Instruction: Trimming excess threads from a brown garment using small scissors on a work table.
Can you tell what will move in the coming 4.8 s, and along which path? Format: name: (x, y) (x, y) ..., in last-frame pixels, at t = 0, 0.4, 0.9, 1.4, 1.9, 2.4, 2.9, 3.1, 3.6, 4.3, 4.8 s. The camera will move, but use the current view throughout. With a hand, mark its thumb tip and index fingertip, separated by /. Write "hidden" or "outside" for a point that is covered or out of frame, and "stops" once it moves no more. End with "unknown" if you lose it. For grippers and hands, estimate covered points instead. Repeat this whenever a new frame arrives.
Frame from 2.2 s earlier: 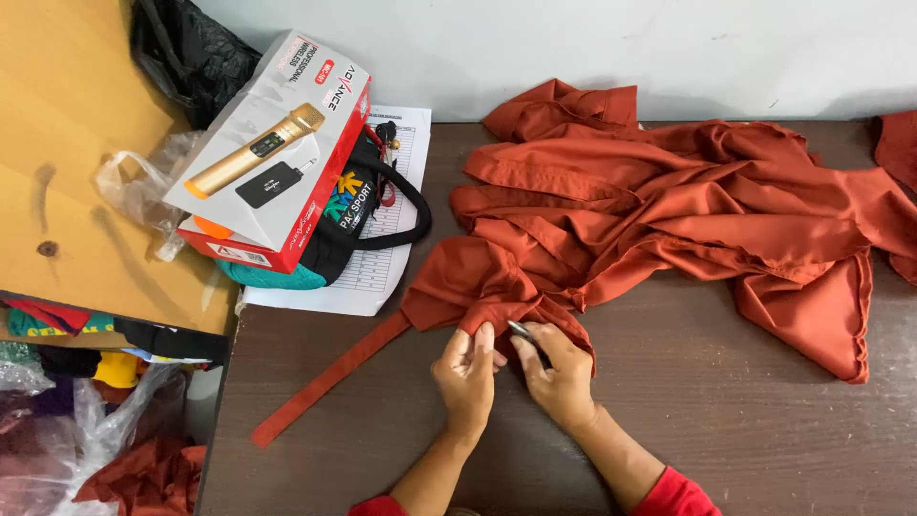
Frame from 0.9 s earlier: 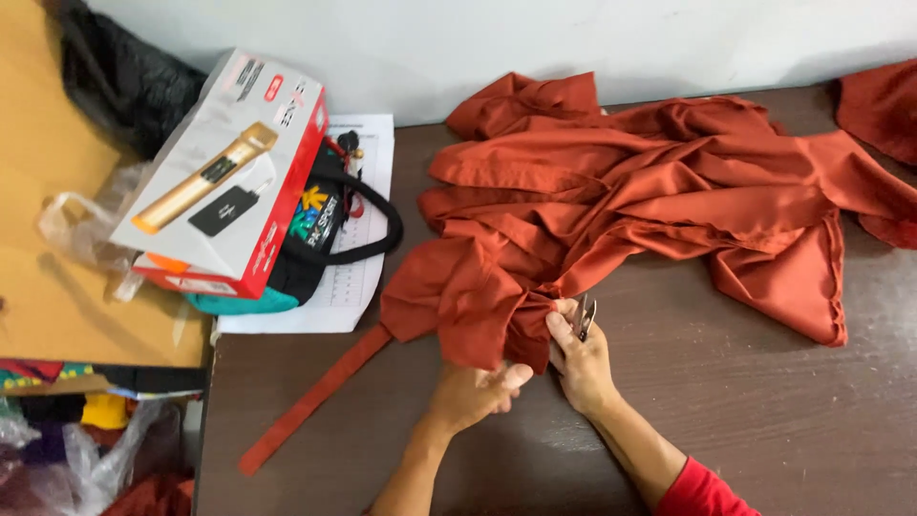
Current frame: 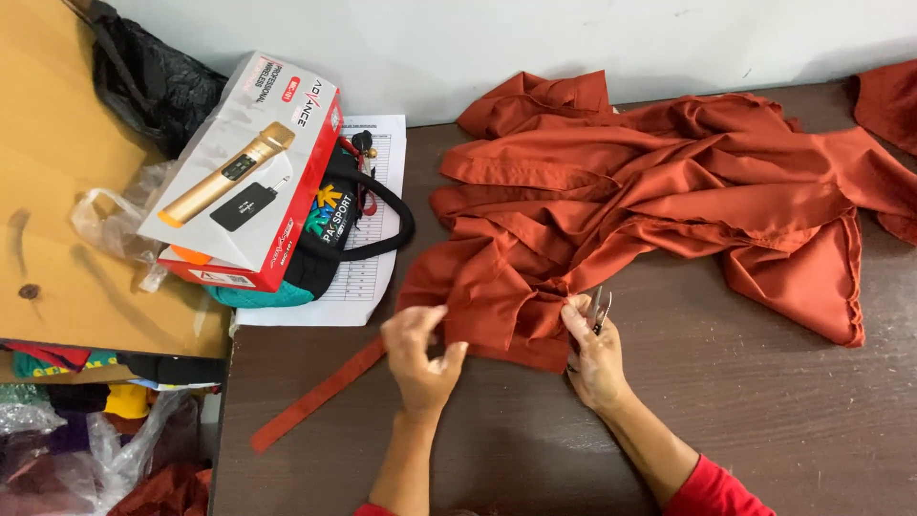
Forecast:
rust-brown garment: (630, 201) (628, 200) (629, 200) (625, 205) (622, 204) (626, 203) (629, 200) (625, 201) (570, 217) stops
small thread scissors: (598, 311) (585, 322) (582, 325) (582, 324) (586, 314) (577, 314) (568, 328) (562, 346) (555, 345) (530, 346) (534, 347)
left hand: (463, 332)/(444, 314) (443, 315)/(453, 304) (450, 319)/(446, 361) (415, 301)/(444, 291) (445, 306)/(442, 280) (513, 343)/(478, 370) (517, 334)/(506, 316) (504, 326)/(498, 317) (472, 313)/(448, 349) (486, 322)/(475, 329) (499, 328)/(479, 357)
right hand: (565, 302)/(561, 308) (565, 312)/(559, 313) (561, 314)/(557, 316) (558, 314)/(553, 317) (556, 309)/(560, 318) (545, 316)/(542, 312) (538, 329)/(538, 343) (536, 336)/(531, 352) (537, 349)/(542, 326) (519, 354)/(526, 335) (515, 352)/(525, 332)

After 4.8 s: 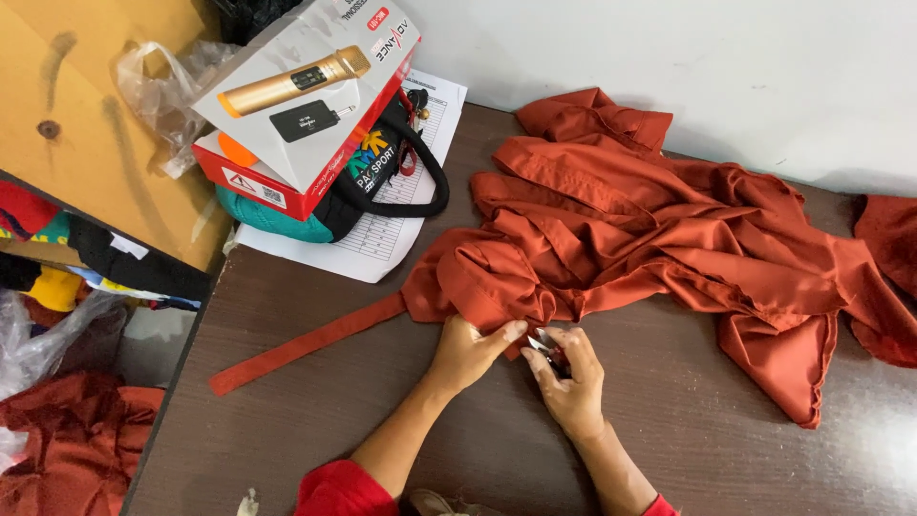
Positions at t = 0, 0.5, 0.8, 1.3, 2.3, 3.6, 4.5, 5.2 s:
rust-brown garment: (628, 236) (626, 237) (627, 237) (627, 236) (632, 236) (636, 234) (649, 235) (656, 232)
small thread scissors: (546, 351) (554, 363) (549, 365) (552, 346) (545, 346) (570, 366) (578, 357) (589, 367)
left hand: (523, 323)/(497, 346) (527, 330)/(503, 346) (529, 332)/(504, 339) (507, 313)/(472, 333) (518, 324)/(480, 339) (539, 351)/(538, 343) (499, 310)/(491, 290) (480, 320)/(480, 316)
right hand: (526, 351)/(541, 335) (533, 346)/(541, 342) (558, 371)/(543, 347) (524, 357)/(549, 336) (538, 346)/(544, 341) (549, 345)/(550, 341) (565, 348)/(577, 322) (578, 359)/(580, 331)

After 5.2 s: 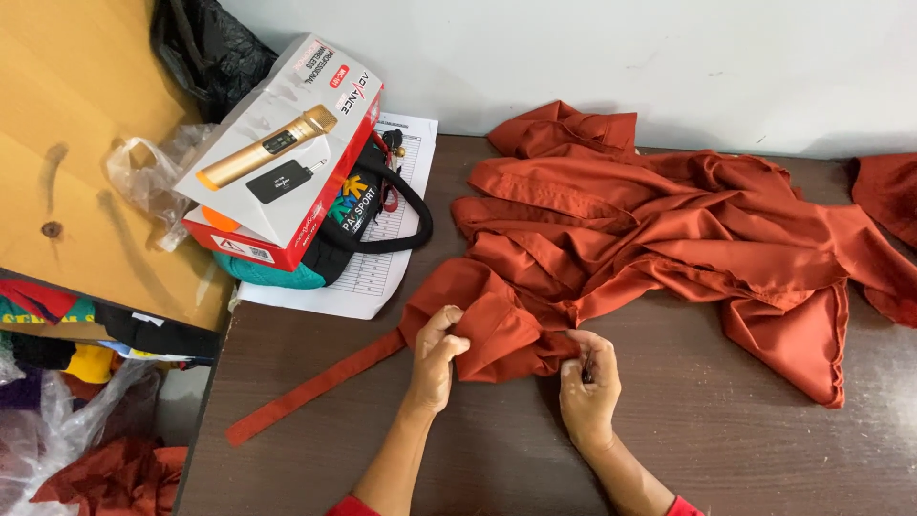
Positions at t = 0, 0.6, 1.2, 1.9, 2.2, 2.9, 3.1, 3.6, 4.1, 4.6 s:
small thread scissors: (586, 371) (575, 380) (572, 372) (543, 355) (544, 358) (542, 352) (561, 346) (552, 345) (629, 336) (588, 348)
left hand: (468, 339)/(467, 335) (526, 349)/(528, 339) (543, 356)/(539, 357) (513, 336)/(504, 359) (518, 338)/(506, 361) (519, 340)/(510, 364) (518, 338)/(511, 360) (517, 366)/(502, 386) (525, 379)/(499, 392) (480, 333)/(486, 324)
right hand: (576, 365)/(571, 337) (549, 351)/(548, 345) (553, 351)/(551, 352) (528, 355)/(540, 347) (526, 355)/(536, 347) (534, 354)/(539, 346) (548, 348)/(551, 339) (554, 341)/(543, 312) (613, 312)/(593, 336) (561, 333)/(560, 336)

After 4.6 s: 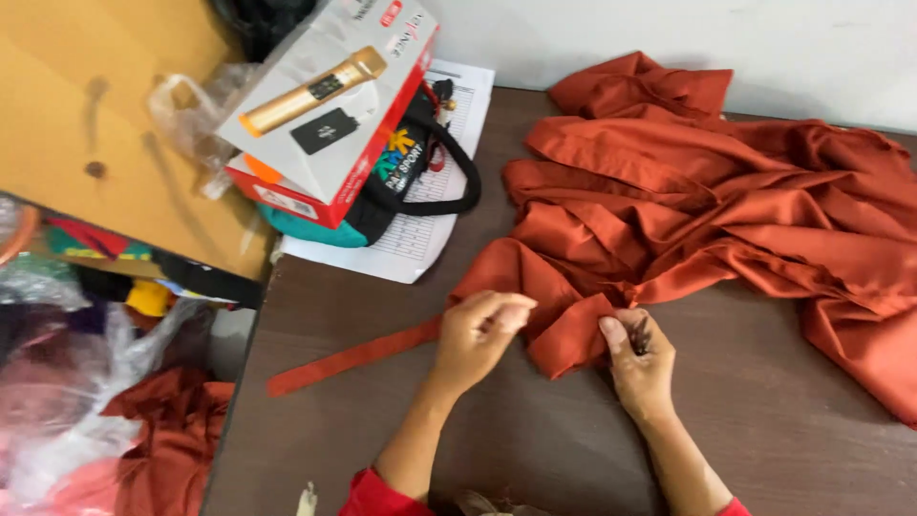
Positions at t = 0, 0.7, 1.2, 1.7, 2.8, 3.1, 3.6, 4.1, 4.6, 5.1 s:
rust-brown garment: (695, 208) (678, 222) (651, 252) (702, 241) (717, 228) (707, 216) (709, 219) (703, 220) (701, 219) (685, 224)
small thread scissors: (639, 335) (628, 321) (562, 450) (696, 375) (619, 336) (663, 336) (661, 357) (665, 333) (684, 347) (661, 348)
left hand: (525, 311)/(533, 301) (362, 443)/(370, 437) (493, 464)/(496, 442) (328, 437)/(340, 436) (614, 314)/(610, 304) (609, 301)/(610, 307) (607, 301)/(614, 303) (616, 310)/(616, 306) (610, 306)/(613, 308) (604, 311)/(610, 298)
right hand: (611, 316)/(609, 319) (600, 311)/(603, 326) (523, 450)/(525, 453) (676, 359)/(664, 342) (588, 333)/(607, 316) (635, 318)/(627, 324) (622, 336)/(624, 336) (632, 320)/(625, 324) (640, 350)/(647, 357) (625, 346)/(626, 351)

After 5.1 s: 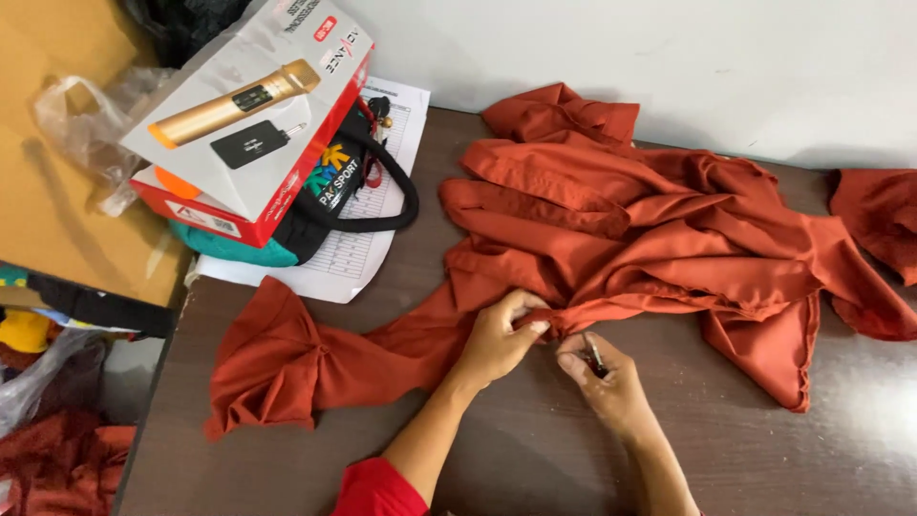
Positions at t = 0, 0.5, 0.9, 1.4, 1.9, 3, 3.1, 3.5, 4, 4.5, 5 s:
rust-brown garment: (609, 241) (616, 240) (619, 239) (621, 239) (622, 239) (622, 250) (624, 253) (597, 264) (566, 306) (549, 299) (597, 325)
small thread scissors: (593, 355) (580, 351) (579, 352) (587, 347) (581, 345) (653, 433) (676, 408) (776, 433) (790, 417) (808, 404) outside
left hand: (542, 324)/(547, 311) (544, 313)/(544, 309) (544, 317)/(542, 309) (553, 329)/(551, 330) (557, 334)/(554, 333) (541, 342)/(552, 336) (540, 344)/(553, 335) (448, 338)/(453, 330) (337, 372)/(343, 351) (333, 368)/(338, 351) (309, 341)/(319, 323)
right hand: (562, 356)/(562, 361) (570, 354)/(585, 341) (569, 348)/(578, 342) (579, 345)/(595, 340) (575, 344)/(590, 339) (621, 423)/(621, 452) (641, 384)/(644, 396) (752, 425)/(761, 444) (794, 417)/(783, 436) (820, 406)/(795, 415) outside

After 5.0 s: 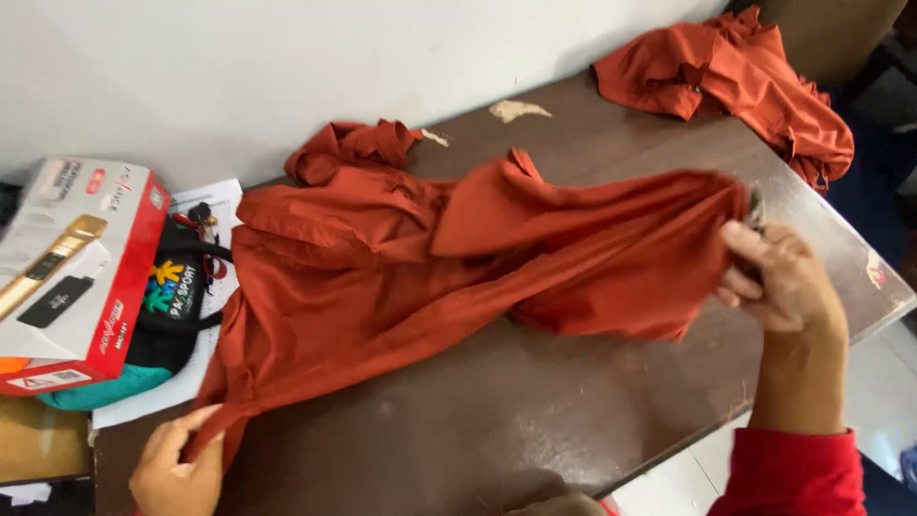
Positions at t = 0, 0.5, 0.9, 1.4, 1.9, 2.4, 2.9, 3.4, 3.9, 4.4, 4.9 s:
rust-brown garment: (430, 280) (355, 133) (382, 305) (385, 310) (366, 264) (373, 274) stops
small thread scissors: (754, 215) outside (729, 293) (558, 333) (569, 345) (639, 509) (699, 501) (755, 494) (737, 505) outside (577, 506)
right hand: (706, 261)/(697, 253) outside (700, 298)/(693, 289) (558, 341)/(554, 316) (559, 351)/(549, 330) (635, 511)/(648, 500) outside (750, 483)/(729, 457) outside outside/(673, 492) (578, 511)/(551, 498)

